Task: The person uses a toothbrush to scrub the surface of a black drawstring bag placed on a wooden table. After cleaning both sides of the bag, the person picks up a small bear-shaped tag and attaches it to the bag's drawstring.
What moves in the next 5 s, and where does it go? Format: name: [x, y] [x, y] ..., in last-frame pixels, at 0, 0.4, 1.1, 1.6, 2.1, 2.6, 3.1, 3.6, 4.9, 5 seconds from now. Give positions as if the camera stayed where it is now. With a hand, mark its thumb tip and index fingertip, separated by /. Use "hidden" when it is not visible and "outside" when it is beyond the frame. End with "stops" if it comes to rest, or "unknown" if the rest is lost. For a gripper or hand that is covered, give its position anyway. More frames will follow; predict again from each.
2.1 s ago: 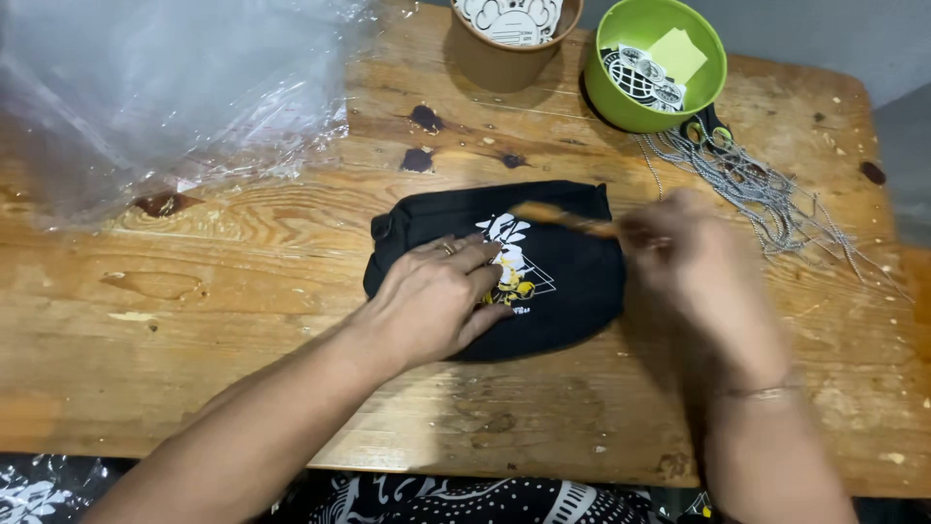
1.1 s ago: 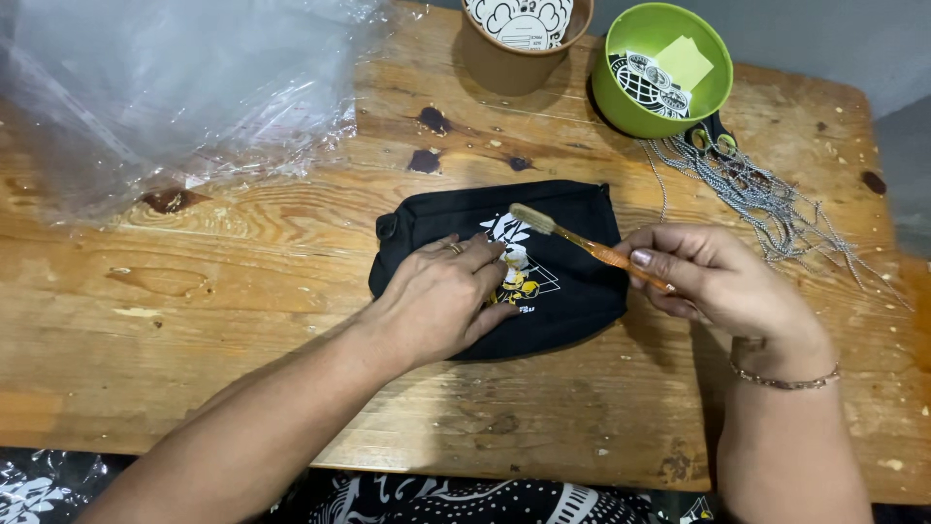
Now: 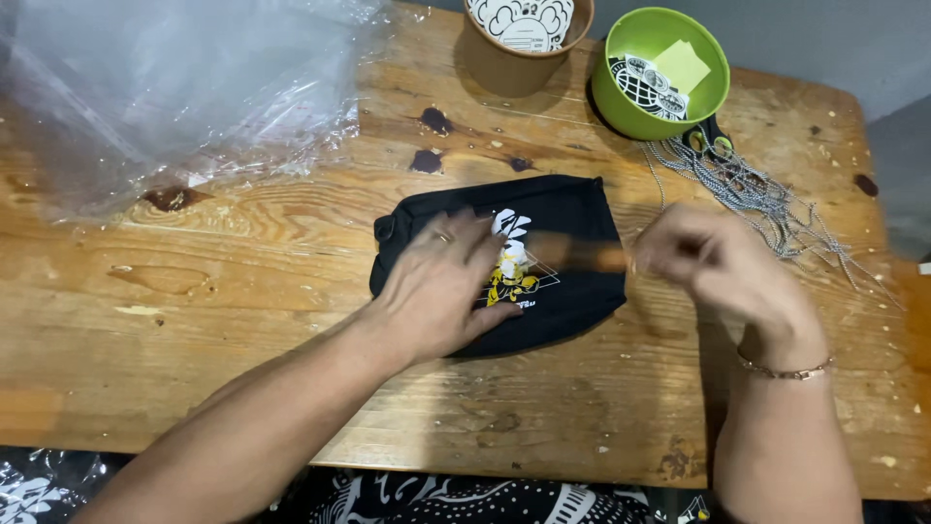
orange toothbrush: [611, 258] [604, 301] [660, 260] [633, 250] [579, 216] [536, 259] [619, 166] [503, 205] [538, 159] [517, 173]
black printed pouch: [500, 265] [501, 265] [495, 258] [480, 261] [479, 264] [479, 262] [484, 248] [497, 254] [509, 259] [509, 259]
left hand: [519, 315]/[494, 250] [519, 291]/[499, 206] [517, 339]/[497, 215] [480, 346]/[492, 217] [485, 355]/[464, 175] [487, 356]/[462, 165] [515, 337]/[521, 253] [545, 356]/[542, 266] [511, 301]/[466, 248] [513, 299]/[468, 246]
right hand: [650, 252]/[644, 255] [643, 298]/[631, 295] [706, 270]/[691, 269] [662, 256]/[653, 257] [616, 219]/[610, 229] [570, 263]/[570, 256] [656, 209]/[640, 170] [541, 199]/[516, 199] [572, 174]/[551, 164] [556, 187]/[529, 175]

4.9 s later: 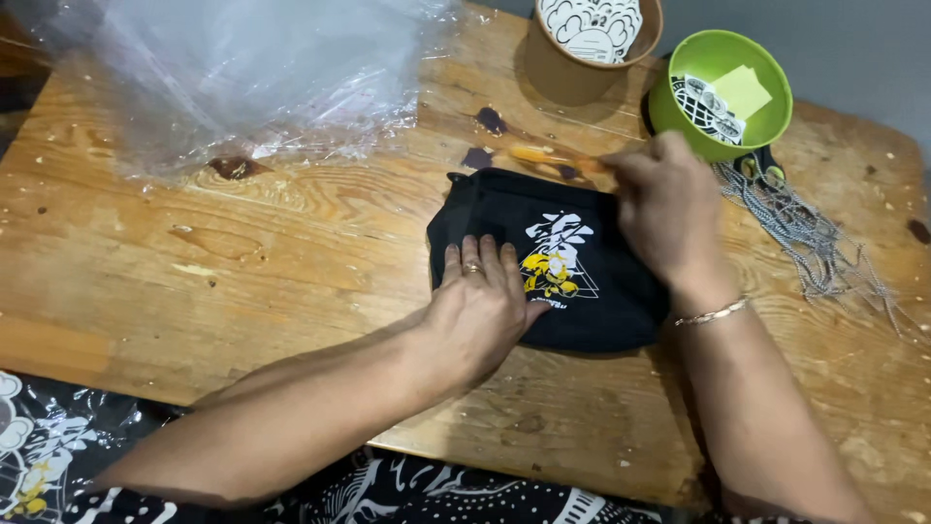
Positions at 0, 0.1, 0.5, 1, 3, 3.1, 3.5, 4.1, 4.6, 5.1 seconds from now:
orange toothbrush: [588, 164] [568, 175] [587, 158] [575, 230] [666, 209] stops
black-and-white string: hidden hidden hidden hidden hidden hidden hidden [746, 182] [721, 200] [630, 185]
left hand: [543, 302]/[506, 245] [545, 301]/[508, 243] [547, 295]/[511, 243] [544, 298]/[504, 246] [533, 290]/[504, 264] [539, 288]/[509, 262] [538, 284]/[501, 266] [530, 269]/[499, 262] [571, 232]/[553, 238] [562, 219]/[561, 223]
right hand: [621, 182]/[601, 170] [605, 193]/[579, 179] [631, 195]/[607, 179] [634, 262]/[587, 235] unknown

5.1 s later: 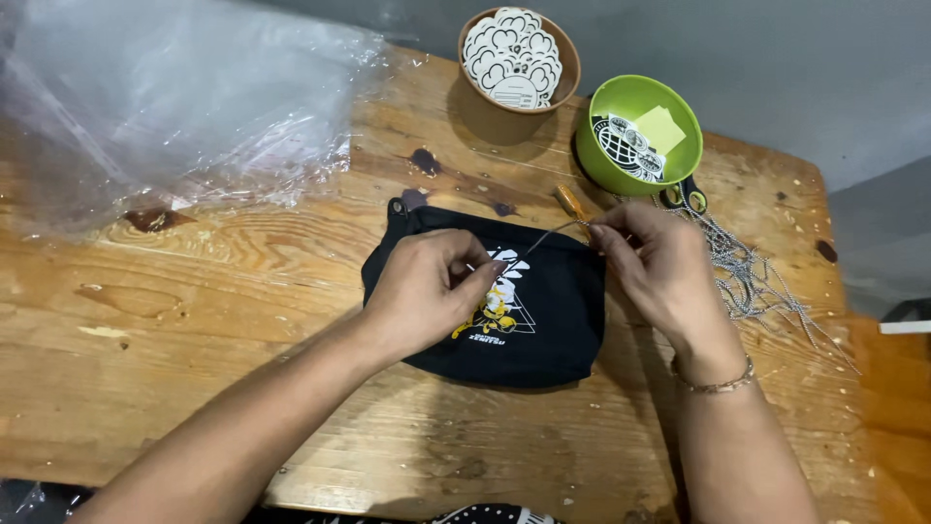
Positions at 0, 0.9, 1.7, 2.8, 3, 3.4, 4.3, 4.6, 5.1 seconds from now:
black-and-white string: [553, 231] [519, 254] [502, 262] [502, 262] [502, 262] [502, 262] [502, 262] [499, 261] [493, 259]
bear-shaped paper tag: hidden hidden hidden [522, 70] [521, 68] [524, 68] [487, 229] [478, 270] [419, 219]
left hand: [492, 265]/[492, 268] [473, 246]/[468, 254] [496, 231]/[478, 238] [501, 88]/[501, 67] [500, 91]/[499, 78] [509, 80]/[506, 54] [489, 200]/[484, 198] [475, 246]/[479, 236] [415, 192]/[416, 186]
right hand: [596, 234]/[590, 234] [548, 258]/[548, 265] [550, 96]/[559, 89] [543, 67]/[553, 74] [532, 98]/[548, 80] [541, 75]/[548, 78] [511, 265]/[521, 240] [505, 257]/[506, 257] [476, 304]/[468, 281]

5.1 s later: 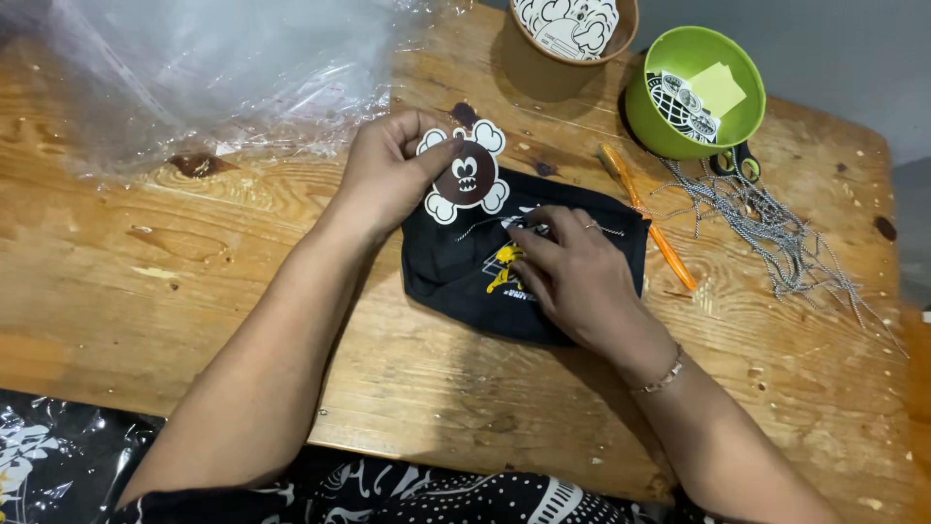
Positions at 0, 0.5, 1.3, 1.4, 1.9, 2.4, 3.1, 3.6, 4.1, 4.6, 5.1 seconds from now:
black-and-white string: [535, 217] [539, 220] [570, 223] [574, 234] [566, 222] [557, 220] [552, 224] [560, 222] [554, 216] [552, 217] [544, 226]
bear-shaped paper tag: [463, 172] [448, 162] [509, 217] [521, 227] [530, 232] [534, 226] [541, 221] [553, 215] [548, 217] [544, 233] [545, 260]
left hand: [460, 143]/[461, 136] [447, 129]/[447, 126] [509, 190]/[512, 175] [523, 205]/[528, 189] [526, 214]/[537, 200] [529, 219]/[539, 205] [540, 232]/[550, 206] [545, 231]/[561, 214] [547, 225]/[560, 205] [547, 232]/[552, 204] [540, 230]/[544, 231]
right hand: [517, 261]/[509, 238] [482, 239]/[478, 223] [579, 236]/[574, 213] [576, 233]/[569, 219] [566, 220]/[562, 208] [562, 212]/[564, 213] [555, 217]/[559, 220] [560, 216]/[566, 223] [559, 210]/[560, 215] [555, 214]/[556, 209] [548, 222]/[551, 220]

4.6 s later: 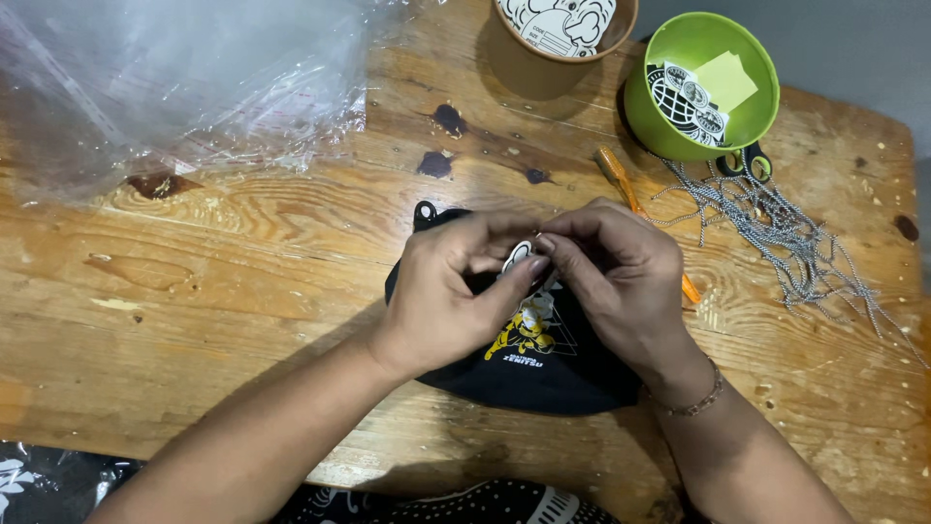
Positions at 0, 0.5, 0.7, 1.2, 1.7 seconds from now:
black-and-white string: [540, 237] [532, 246] [531, 247] [521, 238] [515, 269]
bear-shaped paper tag: [528, 262] [532, 287] [531, 292] [515, 256] [509, 263]
left hand: [532, 260]/[537, 229] [526, 252]/[532, 250] [525, 248]/[533, 250] [474, 199]/[487, 216] [470, 199]/[471, 210]
right hand: [541, 238]/[542, 232] [534, 247]/[536, 245] [533, 249]/[533, 244] [548, 258]/[538, 226] [547, 321]/[525, 309]

